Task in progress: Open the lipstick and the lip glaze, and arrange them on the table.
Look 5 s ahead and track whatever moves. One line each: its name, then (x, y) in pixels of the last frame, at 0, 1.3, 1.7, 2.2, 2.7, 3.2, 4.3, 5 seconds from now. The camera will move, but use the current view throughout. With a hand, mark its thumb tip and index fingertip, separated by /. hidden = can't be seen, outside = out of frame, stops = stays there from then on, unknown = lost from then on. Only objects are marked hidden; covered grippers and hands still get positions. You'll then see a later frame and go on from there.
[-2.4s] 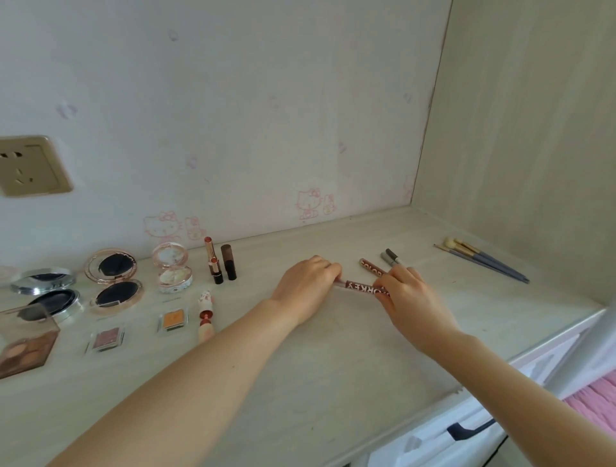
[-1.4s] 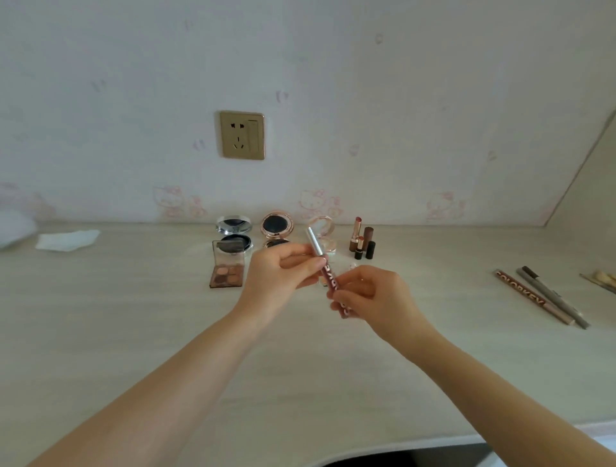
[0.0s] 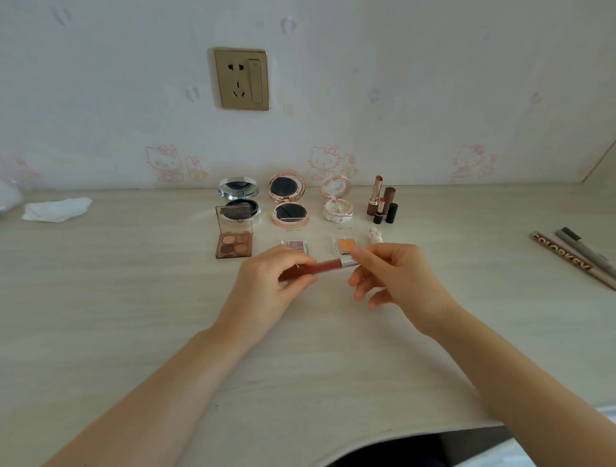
red lip glaze with silver cap: (322, 267) (327, 275) (324, 272) (320, 268) (322, 268) (330, 267) (417, 261) (399, 253)
left hand: (314, 277)/(314, 261) (316, 280)/(320, 266) (317, 281)/(318, 258) (313, 276)/(309, 263) (313, 275)/(310, 263) (319, 278)/(315, 272) (445, 311)/(434, 285) (429, 301)/(419, 290)
right hand: (351, 246)/(348, 267) (361, 261)/(354, 271) (364, 254)/(356, 255) (368, 254)/(359, 266) (364, 258)/(355, 267) (378, 250)/(370, 235) (408, 213)/(396, 211) (384, 226)/(383, 226)

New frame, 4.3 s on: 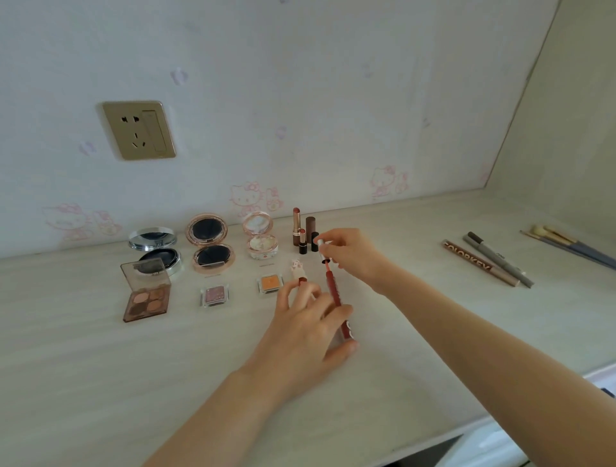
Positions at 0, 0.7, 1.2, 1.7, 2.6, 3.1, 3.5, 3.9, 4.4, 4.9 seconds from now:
red lip glaze with silver cap: (333, 289) (319, 282) (317, 282) (326, 287) stops
brown lip glaze with gold cap: (480, 263) (480, 263) (480, 263) (480, 263) (482, 264) (474, 260) (449, 247) (398, 250) (285, 284) (237, 310)
left hand: (358, 338)/(349, 311) (343, 330)/(337, 318) (343, 332)/(338, 313) (375, 307)/(376, 281) (458, 253)/(466, 234) (446, 260)/(465, 248) (425, 243)/(432, 231) (374, 254)/(378, 245) (263, 286)/(271, 282) (221, 329)/(214, 314)
right hand: (321, 241)/(313, 240) (306, 256)/(305, 255) (318, 251)/(317, 243) (409, 279)/(400, 262) (504, 266)/(502, 266) (492, 264)/(490, 262) (474, 250)/(471, 252) (430, 241)/(425, 253) (322, 263)/(335, 299) (269, 288)/(265, 296)

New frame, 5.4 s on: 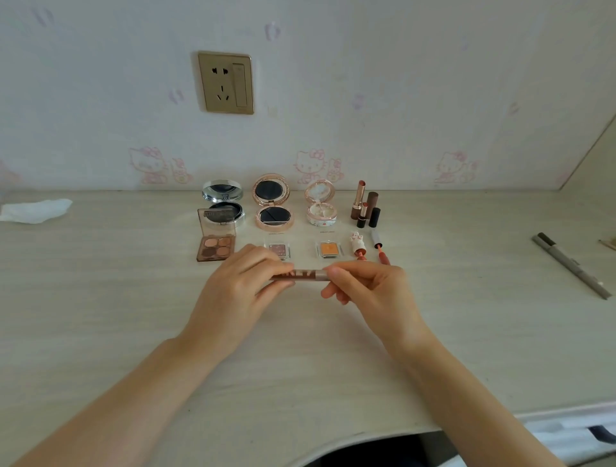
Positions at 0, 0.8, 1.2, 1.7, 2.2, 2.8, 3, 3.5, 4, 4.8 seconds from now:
brown lip glaze with gold cap: (304, 274) (303, 277) (303, 280) (302, 279) (302, 276) (315, 265) (336, 268) (429, 267) (418, 268) (396, 264)
left hand: (292, 278)/(288, 264) (299, 281)/(295, 275) (299, 288)/(291, 276) (296, 280)/(291, 273) (295, 279)/(295, 270) (290, 281)/(297, 265) (315, 288)/(324, 274) (453, 324)/(446, 289) (446, 321)/(438, 285) (429, 312)/(431, 302)
right hand: (330, 269)/(320, 271) (326, 280)/(323, 273) (335, 271)/(325, 285) (334, 271)/(325, 294) (335, 269)/(324, 278) (364, 254)/(358, 238) (388, 244)/(381, 232) (446, 216)/(434, 206) (412, 224)/(406, 223) (386, 228)/(381, 227)

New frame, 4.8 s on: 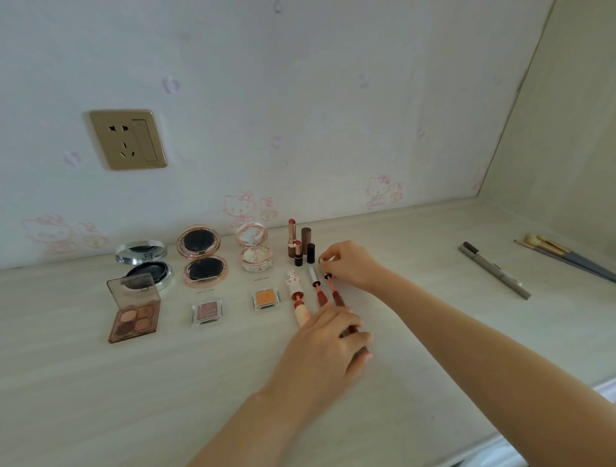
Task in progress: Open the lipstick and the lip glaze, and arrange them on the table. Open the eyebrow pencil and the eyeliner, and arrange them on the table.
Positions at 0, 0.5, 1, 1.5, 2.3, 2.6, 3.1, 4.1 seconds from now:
gray eyebrow pencil: (494, 272) (494, 272) (494, 272) (494, 272) (506, 272) (503, 273) (483, 280) (345, 295)
left hand: (369, 351)/(370, 339) (368, 356)/(371, 339) (369, 353)/(373, 339) (426, 334)/(437, 317) (474, 265)/(481, 239) (477, 264)/(487, 248) (449, 261)/(446, 262) (299, 299)/(301, 289)
right hand: (323, 262)/(318, 262) (324, 259)/(322, 257) (379, 288)/(371, 277) (482, 320)/(466, 309) (528, 289)/(525, 278) (531, 289)/(525, 285) (534, 292)/(520, 287) (400, 301)/(392, 292)

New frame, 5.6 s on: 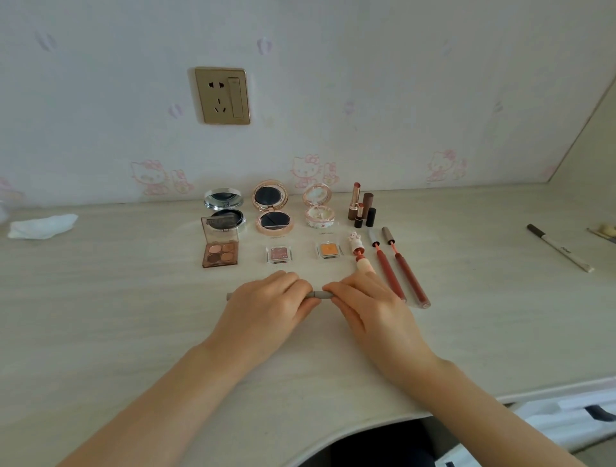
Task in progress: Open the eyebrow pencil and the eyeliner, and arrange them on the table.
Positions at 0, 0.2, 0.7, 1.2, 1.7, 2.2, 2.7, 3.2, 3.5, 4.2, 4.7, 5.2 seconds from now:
gray eyebrow pencil: (310, 295) (310, 297) (306, 289) (304, 271) (356, 282) (431, 271) (426, 296) (420, 267) (417, 264) (416, 262) stops
gray eyebrow pencil cap: hidden hidden (338, 287) (358, 271) (420, 262) (467, 254) (458, 261) (462, 269) (437, 267) (423, 261) stops
left hand: (316, 293)/(300, 300) (324, 296)/(293, 305) (298, 297)/(303, 284) (293, 284)/(304, 262) (364, 282)/(376, 268) (445, 264)/(443, 247) (438, 263)/(420, 268) (449, 301)/(439, 276) (444, 294)/(436, 273) (444, 288)/(434, 274) (470, 255)/(475, 250) (523, 233)/(517, 220)
right hand: (337, 297)/(330, 288) (345, 294)/(334, 285) (348, 288)/(342, 280) (359, 281)/(356, 269) (415, 269)/(419, 249) (458, 259)/(459, 242) (450, 267)/(450, 252) (460, 274)/(450, 258) (443, 267)/(429, 255) (438, 269)/(423, 250) (519, 263)/(506, 248) (589, 260)/(581, 246)

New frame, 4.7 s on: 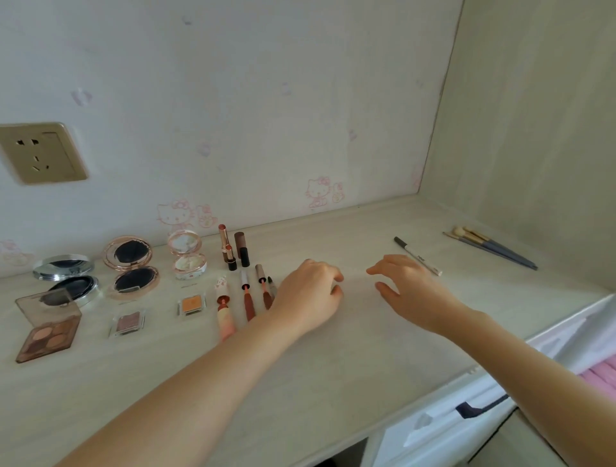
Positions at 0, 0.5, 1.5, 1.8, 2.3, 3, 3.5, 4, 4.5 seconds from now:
white eyeliner with dark cap: (417, 256) (417, 256) (397, 248) (363, 251) (241, 269) (125, 327) (138, 371) (133, 386) (125, 387)
left hand: (334, 282)/(342, 275) (389, 248)/(386, 235) (383, 239)/(380, 230) (346, 234)/(344, 226) (241, 261)/(248, 257) (133, 333)/(135, 325) (145, 368)/(152, 359) (143, 386)/(125, 397) (136, 390)/(100, 404)
right hand: (378, 281)/(368, 268) (440, 265)/(435, 252) (418, 267)/(412, 262) (383, 278)/(378, 274) (262, 313)/(253, 323) (167, 327)/(164, 321) (170, 364)/(165, 349) (177, 367)/(169, 362) (180, 365)/(166, 363)

